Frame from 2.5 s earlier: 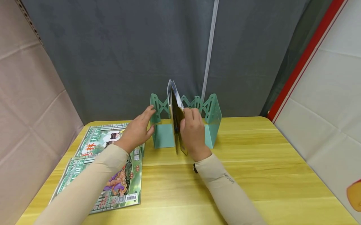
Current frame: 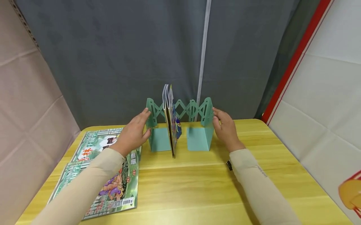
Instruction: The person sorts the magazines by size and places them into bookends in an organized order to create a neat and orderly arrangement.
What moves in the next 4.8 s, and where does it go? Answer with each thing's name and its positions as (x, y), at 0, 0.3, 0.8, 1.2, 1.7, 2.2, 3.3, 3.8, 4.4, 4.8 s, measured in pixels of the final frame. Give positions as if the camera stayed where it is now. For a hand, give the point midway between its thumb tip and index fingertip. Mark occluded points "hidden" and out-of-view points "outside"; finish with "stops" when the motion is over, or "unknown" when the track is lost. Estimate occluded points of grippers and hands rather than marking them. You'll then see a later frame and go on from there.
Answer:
left hand: (149, 121) (144, 121) (128, 138) (109, 151) (87, 164) (80, 186) (68, 214) (69, 210) (66, 204) (71, 204)

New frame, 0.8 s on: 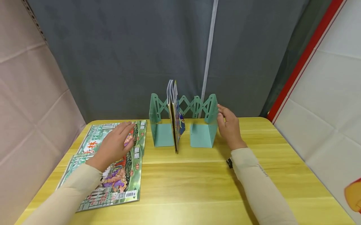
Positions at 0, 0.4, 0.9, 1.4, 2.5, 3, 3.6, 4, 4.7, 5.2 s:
left hand: (132, 132) (113, 145) (92, 157) (85, 178) (74, 204) (75, 200) (71, 195) (76, 195) (80, 190) (79, 191)

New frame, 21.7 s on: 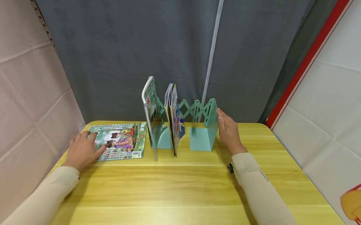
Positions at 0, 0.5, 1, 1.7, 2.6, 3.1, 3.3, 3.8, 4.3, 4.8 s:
left hand: (98, 140) (96, 146) (89, 150) (90, 153) (89, 153) (89, 152) (88, 153) (88, 154) (87, 152) (87, 151)

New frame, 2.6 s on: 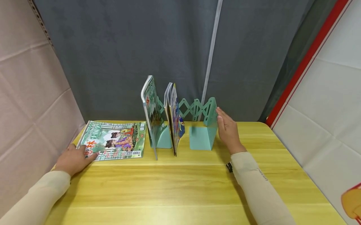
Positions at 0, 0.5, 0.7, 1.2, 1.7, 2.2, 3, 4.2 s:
green illustrated magazine: (111, 139) (111, 138) (111, 138) (111, 139) (113, 138) (112, 139) (114, 142) (118, 135)
left hand: (88, 153) (89, 152) (88, 153) (87, 154) (87, 152) (87, 151) (85, 150) (84, 133)

